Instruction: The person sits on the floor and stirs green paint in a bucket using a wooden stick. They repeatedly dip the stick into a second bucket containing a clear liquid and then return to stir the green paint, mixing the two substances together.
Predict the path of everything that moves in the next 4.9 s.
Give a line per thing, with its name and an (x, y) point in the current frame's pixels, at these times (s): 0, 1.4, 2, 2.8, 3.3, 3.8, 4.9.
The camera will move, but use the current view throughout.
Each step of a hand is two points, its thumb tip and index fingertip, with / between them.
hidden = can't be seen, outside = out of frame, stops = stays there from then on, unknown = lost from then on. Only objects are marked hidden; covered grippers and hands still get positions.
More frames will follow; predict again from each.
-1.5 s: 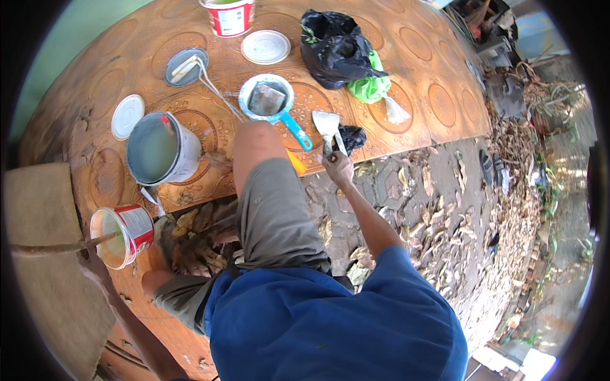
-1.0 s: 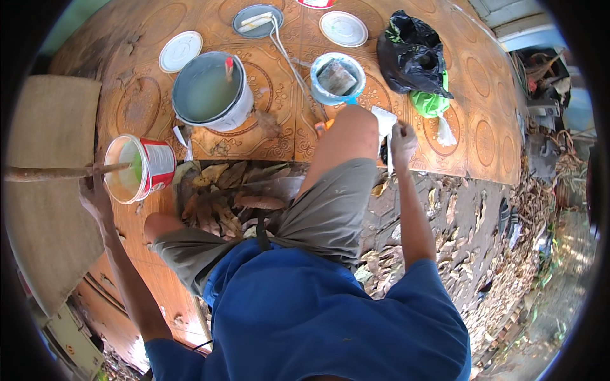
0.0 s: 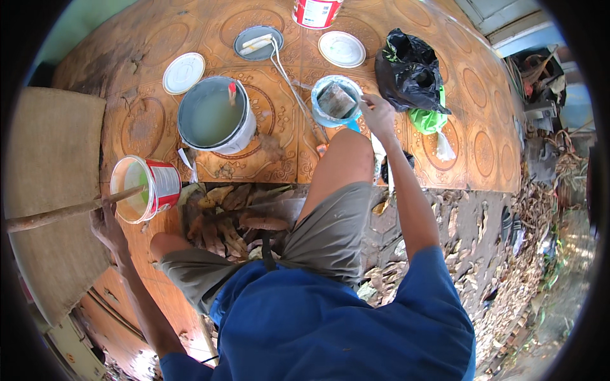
long wooden stick: (76, 209) (75, 218) (64, 187) (113, 101) (164, 102) (190, 118) (237, 162)
left hand: (103, 200)/(102, 193) (97, 208)/(96, 204) (103, 185)/(101, 183) (121, 161)/(113, 153) (113, 188)/(119, 193) (115, 186)/(126, 196) (122, 183)/(131, 194)
right hand: (360, 103)/(363, 98) (346, 90)/(345, 84) (247, 135)/(239, 122) (144, 183)/(142, 177) (141, 167)/(144, 162) (161, 151)/(163, 148) (182, 187)/(185, 182)

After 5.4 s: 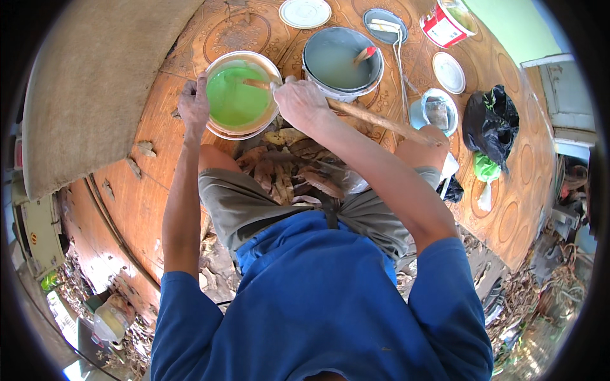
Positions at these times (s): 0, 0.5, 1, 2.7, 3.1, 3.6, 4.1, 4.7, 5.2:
long wooden stick: (348, 109) (355, 121) (364, 114) (364, 100) (357, 107) (356, 112) (365, 109) (366, 107) (360, 109)
red and white bucket of green paint: (241, 95) (244, 93) (252, 92) (257, 91) (257, 90) (254, 91) (252, 92) (246, 93) (242, 95)
left hand: (204, 75)/(204, 93) (206, 75)/(205, 94) (217, 70)/(213, 90) (225, 65)/(219, 85) (225, 65)/(218, 86) (219, 66)/(214, 87) (217, 70)/(211, 91) (206, 76)/(205, 95) (201, 80)/(202, 100)
right hand: (283, 98)/(286, 96) (292, 112)/(294, 111) (296, 112)/(299, 116) (303, 94)/(298, 92) (297, 104)/(290, 99) (295, 108)/(291, 107) (298, 107)/(299, 108) (291, 105)/(294, 109) (288, 108)/(292, 114)

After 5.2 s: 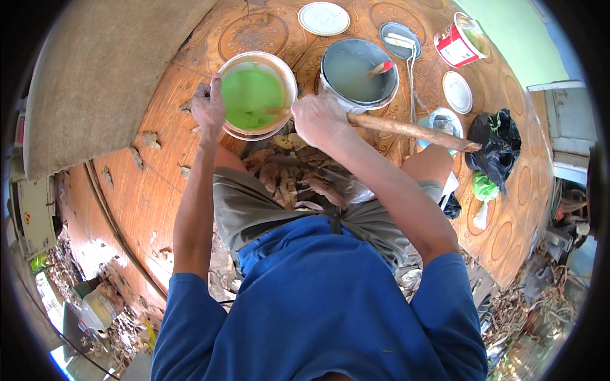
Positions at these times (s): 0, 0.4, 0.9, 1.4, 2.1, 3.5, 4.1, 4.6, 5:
long wooden stick: (374, 122) (372, 118) (369, 118) (356, 128) (361, 128) (366, 124) (361, 137) (362, 135) (373, 116)
left hand: (218, 75)/(216, 96) (224, 74)/(220, 95) (228, 76)/(223, 97) (229, 74)/(223, 93) (230, 73)/(226, 91) (223, 76)/(221, 95) (222, 80)/(219, 99) stops
right hand: (304, 114)/(306, 120) (306, 101)/(307, 102) (301, 107)/(305, 111) (294, 121)/(291, 121) (304, 121)/(301, 121) (308, 101)/(310, 104) (307, 117)/(307, 121) (306, 121)/(307, 123) (307, 105)/(310, 107)

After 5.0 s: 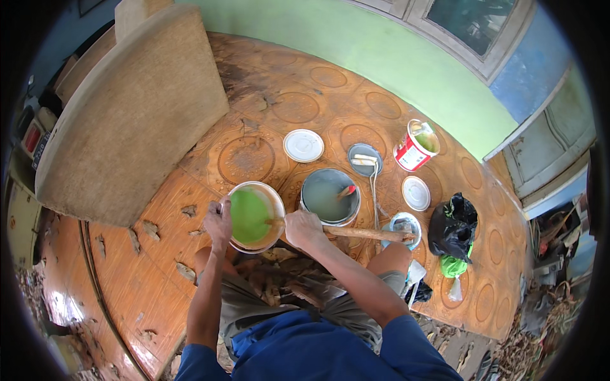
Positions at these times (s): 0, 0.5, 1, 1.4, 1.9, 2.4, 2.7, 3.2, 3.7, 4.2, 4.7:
long wooden stick: (341, 231) (340, 232) (333, 231) (330, 237) (325, 236) (312, 228) (313, 211) (317, 210) (316, 204) (308, 213) (314, 232)
red and white bucket of green paint: (254, 216) (256, 215) (256, 215) (256, 213) (243, 218) (234, 217) (239, 213) (239, 214) (234, 206) (231, 208) (232, 214)
left hand: (226, 200)/(222, 214) (228, 197)/(224, 211) (228, 198)/(224, 211) (229, 196)/(224, 207) (212, 203)/(212, 219) (200, 207)/(205, 220) (207, 210)/(213, 225) (225, 194)/(223, 190) (207, 203)/(206, 207) (211, 222)/(207, 220) (214, 232)/(205, 225)
right hand: (290, 226)/(292, 226) (293, 228)/(294, 229) (291, 229)/(290, 228) (283, 230)/(281, 226) (277, 232)/(276, 234) (261, 231)/(263, 233) (264, 211)/(266, 210) (269, 215)/(271, 214) (270, 203)/(272, 205) (262, 208)/(263, 209) (267, 219)/(269, 218)

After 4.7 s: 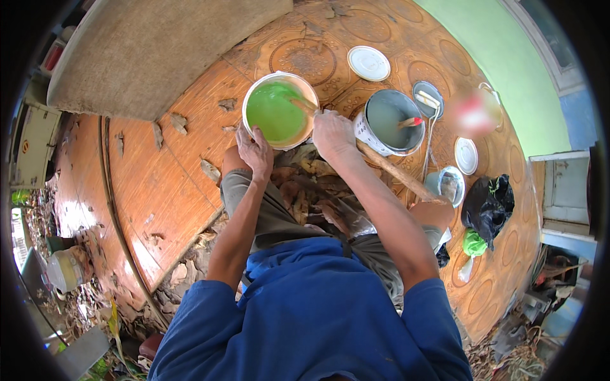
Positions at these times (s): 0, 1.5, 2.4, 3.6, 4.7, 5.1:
long wooden stick: (370, 152) (365, 164) (380, 164) (370, 156) (384, 157) (376, 152)
right hand: (321, 123)/(324, 124) (316, 140)/(319, 143) (325, 146)/(325, 150) (331, 129)/(328, 122) (329, 137)/(331, 140) (327, 134)/(327, 136)

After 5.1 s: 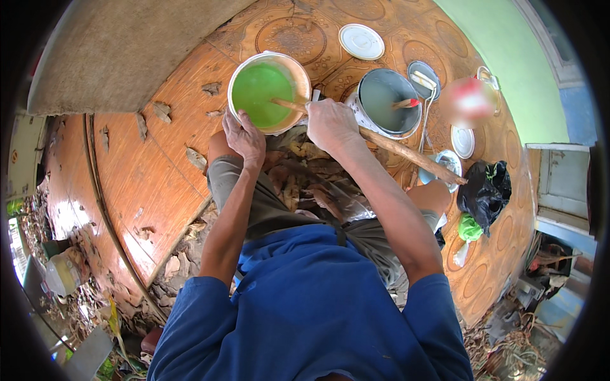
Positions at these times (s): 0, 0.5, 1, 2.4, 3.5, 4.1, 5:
long wooden stick: (370, 135) (378, 124) (380, 122) (372, 113) (361, 115) (356, 87) (346, 63)
red and white bucket of green paint: (270, 93) (272, 91) (278, 88) (272, 85) (269, 84) (254, 83) (257, 80)
left hand: (242, 111)/(230, 105) (246, 110)/(234, 102) (249, 102)/(237, 92) (243, 98)/(234, 91) (240, 97)/(232, 91) (227, 95)/(226, 94) (214, 80)/(222, 88)
right hand: (316, 116)/(316, 119) (319, 108)/(321, 110) (324, 104)/(325, 107) (312, 109)/(315, 109) (305, 100)/(306, 101) (285, 91)/(286, 92) (287, 72)/(291, 74)

